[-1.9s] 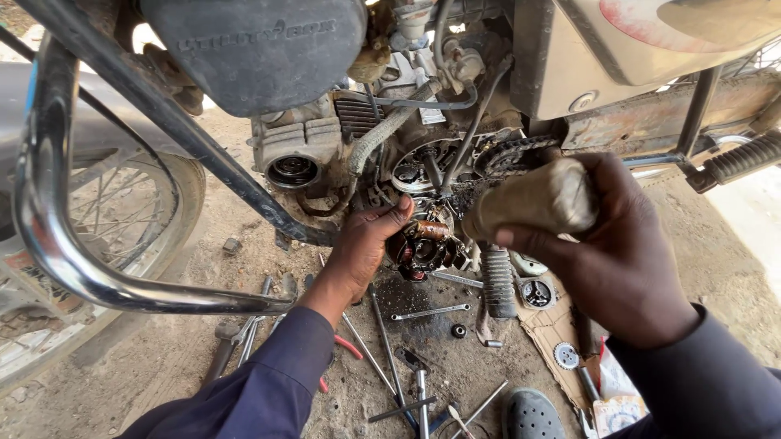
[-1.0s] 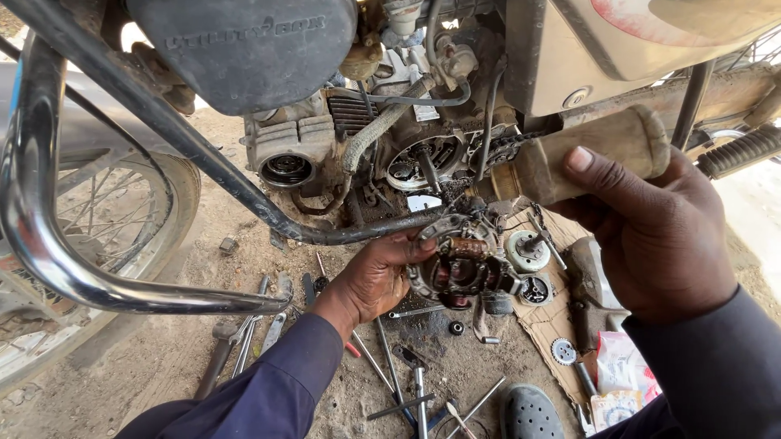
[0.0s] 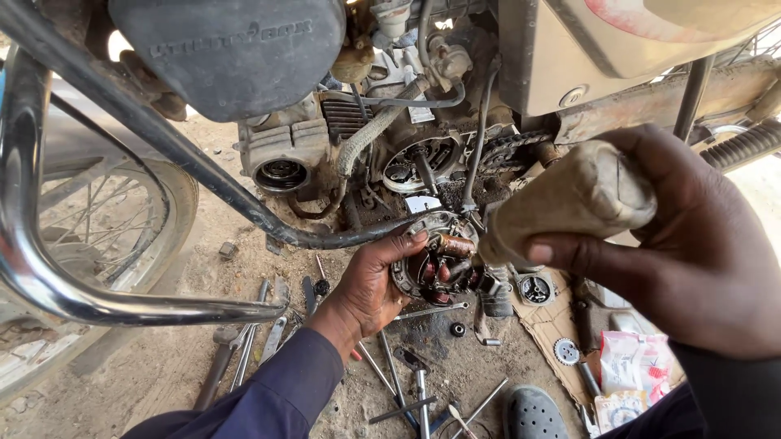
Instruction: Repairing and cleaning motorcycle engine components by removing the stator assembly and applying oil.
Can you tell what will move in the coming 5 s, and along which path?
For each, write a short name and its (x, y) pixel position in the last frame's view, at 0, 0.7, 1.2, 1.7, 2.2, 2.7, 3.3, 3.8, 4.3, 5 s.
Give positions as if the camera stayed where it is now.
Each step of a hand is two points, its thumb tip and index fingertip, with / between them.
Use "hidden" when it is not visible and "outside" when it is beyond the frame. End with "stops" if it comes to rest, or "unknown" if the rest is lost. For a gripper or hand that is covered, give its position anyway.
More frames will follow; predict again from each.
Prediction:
round stator plate with copper coils: (437, 259) (433, 253) (435, 251) (431, 250) (439, 259) (433, 268) (433, 274) (455, 271) (444, 254) (425, 265)
dirty plastic squeeze bottle: (565, 204) (555, 194) (551, 177) (534, 183) (590, 234) (524, 377) (493, 372) stops
worn toothbrush: (461, 422) (461, 422) (461, 422) (461, 422) (461, 422) (461, 422) (461, 422) hidden hidden (516, 217)
left hand: (417, 232)/(436, 237) (379, 205)/(428, 219) (400, 216)/(427, 228) (397, 213)/(423, 218) (412, 218)/(421, 231) (402, 224)/(413, 253) (406, 230)/(420, 246) (420, 232)/(424, 234) (391, 212)/(418, 217) (371, 230)/(417, 231)
right hand: (545, 249)/(569, 165) (533, 231)/(557, 153) (523, 216)/(556, 146) (527, 202)/(544, 151) (608, 199)/(574, 211) (498, 377)/(509, 381) (481, 386)/(505, 394) (473, 430)/(483, 427) (497, 417)/(497, 408) (546, 223)/(520, 207)

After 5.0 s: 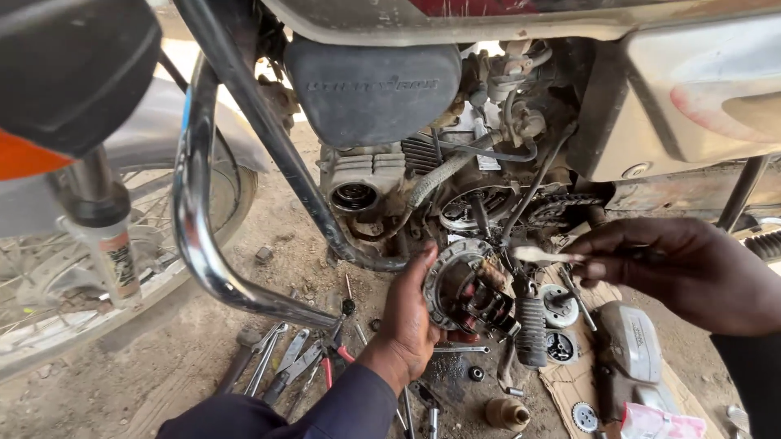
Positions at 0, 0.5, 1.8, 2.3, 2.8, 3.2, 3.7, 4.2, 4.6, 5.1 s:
round stator plate with copper coils: (470, 289) (484, 300) (488, 302) (490, 307) (486, 313) (484, 307) (472, 292) (466, 278) stops
worn toothbrush: (567, 256) (496, 262) (520, 252) (498, 279) (475, 306) (495, 275) (582, 230) (507, 322) (470, 336) (467, 328)
left hand: (426, 246)/(463, 256) (447, 261)/(486, 272) (459, 267)/(493, 274) (470, 272)/(501, 280) (465, 265)/(495, 288) (462, 267)/(491, 276) (425, 241)/(483, 254) (411, 237)/(470, 236) (407, 238)/(458, 231) (405, 239)/(464, 234)
right hand: (596, 266)/(570, 247) (522, 259)/(510, 255) (547, 241)/(531, 245) (518, 264)/(508, 259) (502, 259)/(493, 270) (509, 253)/(497, 260) (615, 248)/(609, 236) (533, 340)/(531, 333) (517, 354)/(509, 336) (498, 352)/(501, 337)

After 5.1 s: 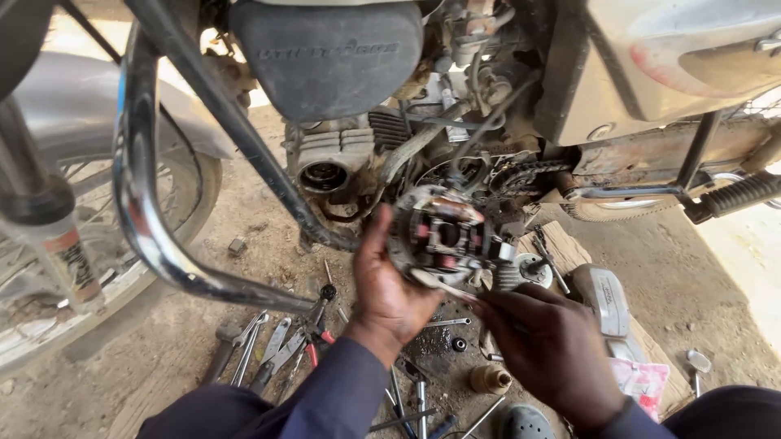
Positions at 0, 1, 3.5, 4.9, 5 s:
round stator plate with copper coils: (442, 235) (452, 246) (453, 249) (462, 242) (463, 242)
dirty plastic squeeze bottle: (489, 379) (489, 379) hidden (567, 210) (558, 219)
worn toothbrush: (449, 289) (528, 263) hidden hidden hidden
left hand: (381, 203)/(441, 196) (399, 205)/(438, 205) (445, 234)/(460, 244) (478, 268)/(475, 249) (479, 267)/(478, 246)
right hand: (481, 311)/(483, 297) (572, 273)/(560, 266) (375, 392)/(378, 371) (541, 247)/(580, 178) (541, 251)/(575, 181)

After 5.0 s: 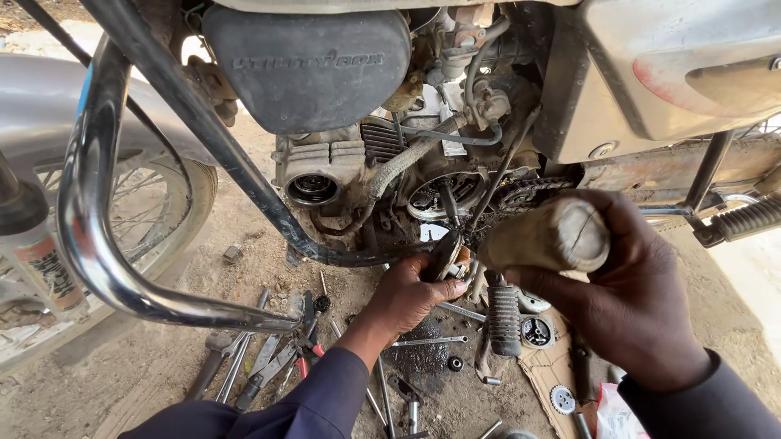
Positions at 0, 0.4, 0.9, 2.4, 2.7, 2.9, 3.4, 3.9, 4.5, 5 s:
round stator plate with copper coils: (449, 259) (448, 260) (443, 255) (443, 263) (446, 264) (449, 263) (461, 281) (473, 305) (458, 288) (442, 276)
dirty plastic squeeze bottle: (545, 238) (550, 228) (560, 226) (563, 230) (556, 230) (551, 238) (555, 213) (549, 217) (569, 231) (542, 244)
left hand: (464, 285)/(465, 263) (463, 294)/(463, 267) (448, 273)/(445, 277) (464, 288)/(431, 264) (472, 289)/(433, 263) (472, 286)/(418, 234) (495, 301)/(467, 265) (456, 270)/(457, 272) (437, 300)/(441, 253) (437, 297)/(431, 246)
right hand: (519, 274)/(555, 203) (517, 268)/(552, 203) (526, 262)/(564, 199) (529, 268)/(561, 205) (526, 272)/(554, 208) (514, 281)/(550, 208) (540, 231)/(555, 193) (576, 201)/(552, 201) (534, 261)/(571, 210) (512, 285)/(542, 224)

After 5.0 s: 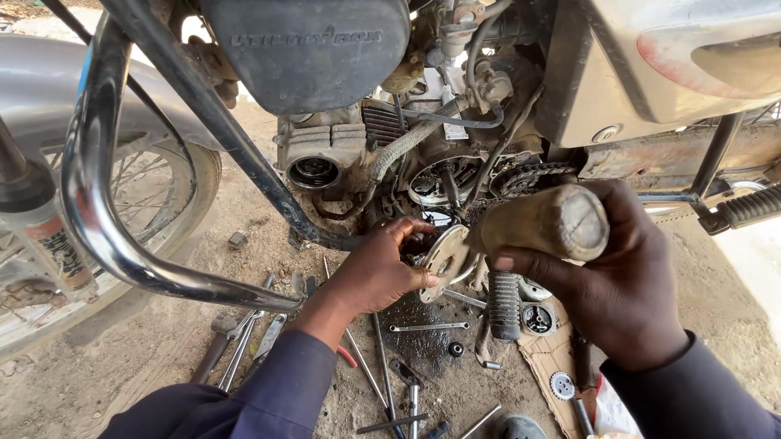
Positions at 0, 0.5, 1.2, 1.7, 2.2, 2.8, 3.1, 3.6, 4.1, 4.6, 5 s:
round stator plate with copper coils: (442, 262) (424, 249) (423, 246) (433, 252) (434, 247) (436, 250) (457, 269) (440, 277) (438, 270) (430, 265) (431, 263)
dirty plastic squeeze bottle: (539, 227) (530, 230) (528, 232) (578, 214) (562, 219) (615, 195) (586, 204) (614, 202) (587, 215) (541, 241) (556, 234)
left hand: (436, 283)/(431, 233) (434, 258)/(425, 235) (437, 254)/(418, 225) (430, 270)/(418, 229) (428, 269)/(419, 232) (427, 261)/(420, 226) (437, 267)/(441, 240) (410, 248)/(417, 243) (418, 237)/(429, 246) (419, 234)/(435, 244) (427, 236)/(447, 253)
right hand: (508, 268)/(540, 207) (504, 252)/(537, 200) (495, 256)/(537, 207) (536, 233)/(574, 190) (515, 250)/(563, 197) (564, 211)/(613, 176) (537, 231)/(583, 183) (572, 245)/(595, 178) (548, 264)/(562, 200) (509, 290)/(524, 211) (518, 286)/(545, 202)

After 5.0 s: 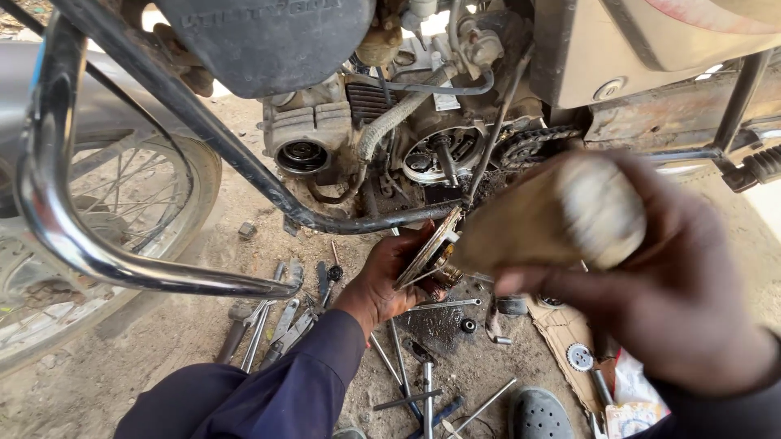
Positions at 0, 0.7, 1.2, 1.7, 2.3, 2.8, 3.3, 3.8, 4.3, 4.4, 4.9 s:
round stator plate with copper coils: (431, 252) (417, 247) (419, 249) (457, 257) (465, 249) (440, 236) (457, 258) (453, 250) (453, 231) (451, 231) (460, 241)
dirty plastic squeeze bottle: (549, 219) (541, 201) (506, 239) (541, 194) (547, 175) (576, 135) (503, 182) (498, 187) (562, 146) (574, 138) (544, 167)
left hand: (424, 224)/(446, 241) (412, 214)/(469, 254) (424, 223)/(456, 252) (433, 220)/(454, 235) (467, 258)/(422, 226) (441, 261)/(405, 227) (452, 273)/(445, 247) (453, 276)/(445, 267) (450, 258)/(435, 253) (448, 254)/(432, 250) (436, 270)/(443, 249)
right hand: (510, 280)/(536, 184) (494, 267)/(525, 169) (473, 305)/(487, 192) (500, 255)/(532, 171) (516, 212)/(544, 143) (575, 139)/(586, 116) (471, 238)/(492, 154) (470, 240)/(493, 155) (538, 160)/(565, 112) (559, 144)/(584, 113) (517, 194)/(544, 123)

